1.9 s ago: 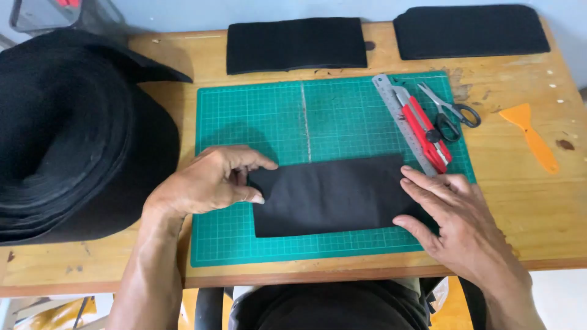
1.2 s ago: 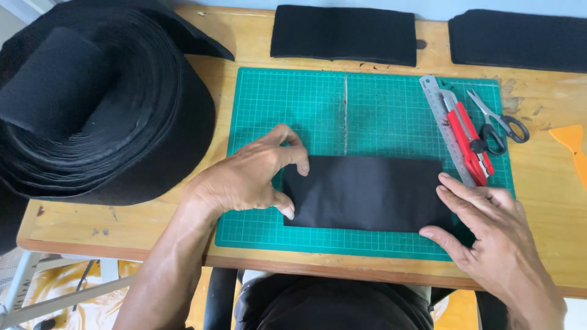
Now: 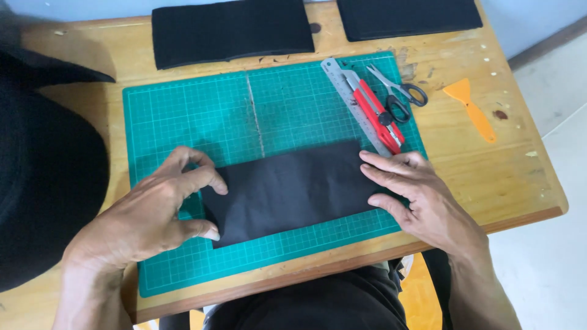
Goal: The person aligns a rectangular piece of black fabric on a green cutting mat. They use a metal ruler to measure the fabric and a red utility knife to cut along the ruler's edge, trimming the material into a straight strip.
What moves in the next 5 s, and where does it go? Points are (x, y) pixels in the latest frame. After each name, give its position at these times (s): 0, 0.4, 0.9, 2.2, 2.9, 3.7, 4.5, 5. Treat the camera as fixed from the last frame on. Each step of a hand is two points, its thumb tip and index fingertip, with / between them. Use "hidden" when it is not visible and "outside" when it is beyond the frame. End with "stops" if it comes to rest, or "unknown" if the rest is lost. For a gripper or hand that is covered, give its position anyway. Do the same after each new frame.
left hand: (217, 236)/(225, 200) (212, 236)/(224, 198) (211, 234)/(222, 198) (225, 235)/(219, 196) (223, 231)/(224, 192) (225, 234)/(218, 174) (226, 235)/(217, 170) (225, 235)/(218, 169)
right hand: (368, 200)/(357, 170) (378, 193)/(361, 169) (366, 208)/(368, 167) (369, 213)/(359, 171) (371, 198)/(361, 173) stops

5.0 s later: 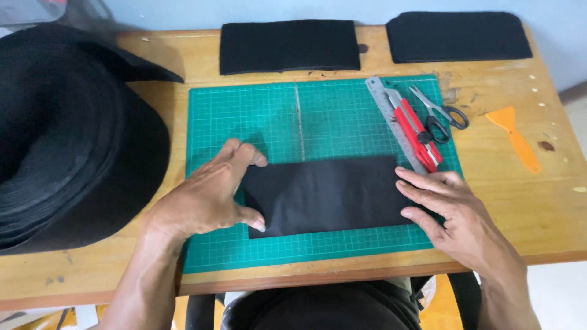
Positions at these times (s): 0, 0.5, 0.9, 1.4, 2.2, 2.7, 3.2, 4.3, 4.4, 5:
black rectangular fabric piece: (326, 197) (326, 197) (327, 196) (326, 197) (326, 198) (329, 199) (326, 200) (327, 251) (328, 251) (333, 188)
left hand: (262, 228)/(263, 168) (261, 228)/(264, 170) (262, 229)/(264, 171) (263, 228)/(261, 170) (261, 229)/(265, 172) (263, 228)/(266, 171) (264, 227)/(260, 181) (307, 199)/(298, 191) (307, 194)/(299, 187) (280, 160)/(267, 134)
right hand: (404, 212)/(395, 187) (404, 212)/(395, 186) (406, 215)/(395, 187) (405, 214)/(395, 186) (406, 212)/(396, 186) (407, 212)/(397, 186) (398, 209)/(399, 178) (331, 214)/(333, 186) (332, 205)/(330, 192) (386, 183)/(381, 162)

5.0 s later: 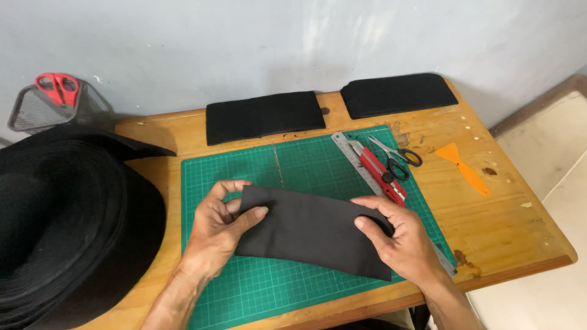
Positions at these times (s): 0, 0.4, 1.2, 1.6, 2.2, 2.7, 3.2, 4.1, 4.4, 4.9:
black rectangular fabric piece: (315, 231) (315, 232) (314, 232) (310, 243) (320, 255) (323, 257) (307, 233) (297, 228) (288, 217) (278, 206)
left hand: (265, 213)/(252, 191) (258, 207)/(257, 196) (252, 199)/(257, 194) (250, 199)/(256, 195) (269, 203)/(273, 193) (269, 201)/(274, 192) (248, 182)/(250, 173) (246, 187)/(247, 178) (236, 181)/(236, 174) (227, 176)/(226, 169)
right hand: (358, 220)/(352, 203) (360, 221)/(356, 206) (360, 222)/(355, 207) (355, 230)/(351, 200) (298, 190)/(295, 180) (308, 184)/(306, 179) (306, 181)/(302, 180) (312, 181)/(308, 175) (310, 185)/(306, 178) (310, 190)/(304, 181)

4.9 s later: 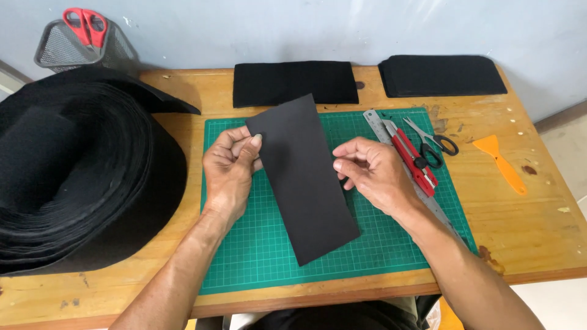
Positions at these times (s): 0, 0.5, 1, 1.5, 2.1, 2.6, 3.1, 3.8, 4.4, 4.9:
black rectangular fabric piece: (304, 179) (299, 175) (298, 177) (299, 178) (300, 178) (301, 180) (300, 181) (301, 181) (308, 192) (312, 209)
metal ruler: (417, 185) (417, 185) (417, 185) (417, 185) (417, 185) (417, 185) (417, 185) (417, 185) (381, 134) (389, 143)
left hand: (253, 141)/(253, 134) (249, 139)/(248, 131) (250, 139)/(250, 132) (251, 139)/(251, 132) (252, 140)/(252, 132) (253, 140)/(252, 133) (253, 142)/(252, 134) (254, 142)/(253, 134) (261, 145)/(260, 137) (274, 156)/(273, 140)
right hand: (339, 166)/(334, 156) (337, 168)/(331, 159) (337, 170)/(331, 161) (337, 170)/(330, 162) (337, 170)/(330, 162) (337, 171)/(330, 164) (337, 172)/(329, 166) (338, 172)/(330, 167) (388, 152)/(382, 150) (394, 158)/(394, 151)

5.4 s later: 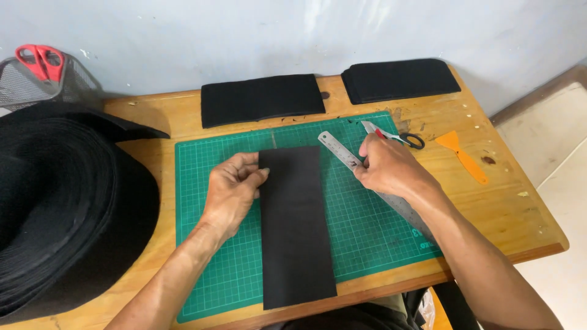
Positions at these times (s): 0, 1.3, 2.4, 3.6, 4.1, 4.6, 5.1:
black rectangular fabric piece: (296, 226) (296, 221) (296, 221) (286, 221) (283, 224) stops
metal ruler: (380, 191) (383, 193) (388, 137) (374, 182) (360, 191) (357, 190) (354, 186)
left hand: (268, 173)/(268, 157) (269, 168)/(270, 148) (270, 166)/(269, 152) (279, 171)/(269, 158) stops
right hand: (358, 171)/(365, 160) (362, 174)/(366, 169) (423, 109)/(425, 109) (424, 182)/(421, 181) (396, 227)/(390, 221) (372, 164)/(371, 167) (349, 182)/(347, 174)

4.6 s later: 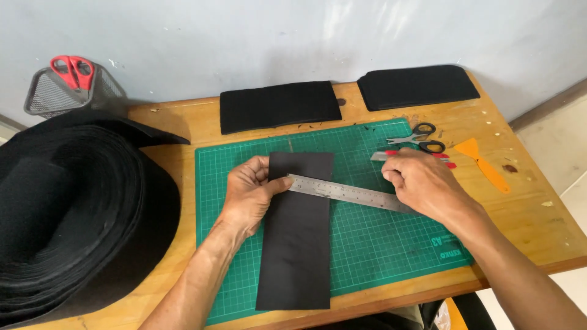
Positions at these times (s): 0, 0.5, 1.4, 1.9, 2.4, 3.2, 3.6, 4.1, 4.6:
metal ruler: (374, 198) (371, 195) (360, 171) (362, 175) (364, 176) (363, 176) (364, 177) stops
left hand: (295, 180)/(288, 164) (295, 179)/(290, 162) (287, 170)/(285, 164) (290, 171)/(288, 163) (290, 168)/(292, 164) (288, 173)/(289, 166) (288, 172)/(289, 164) (297, 188)/(299, 162) (295, 190)/(298, 161)
right hand: (388, 172)/(386, 174) (365, 190)/(363, 181) (343, 168)/(335, 163) (343, 172)/(335, 167) (342, 172)/(334, 162) (342, 172)/(334, 164) (345, 171)/(339, 163) (348, 173)/(340, 169) (348, 173)/(340, 168)

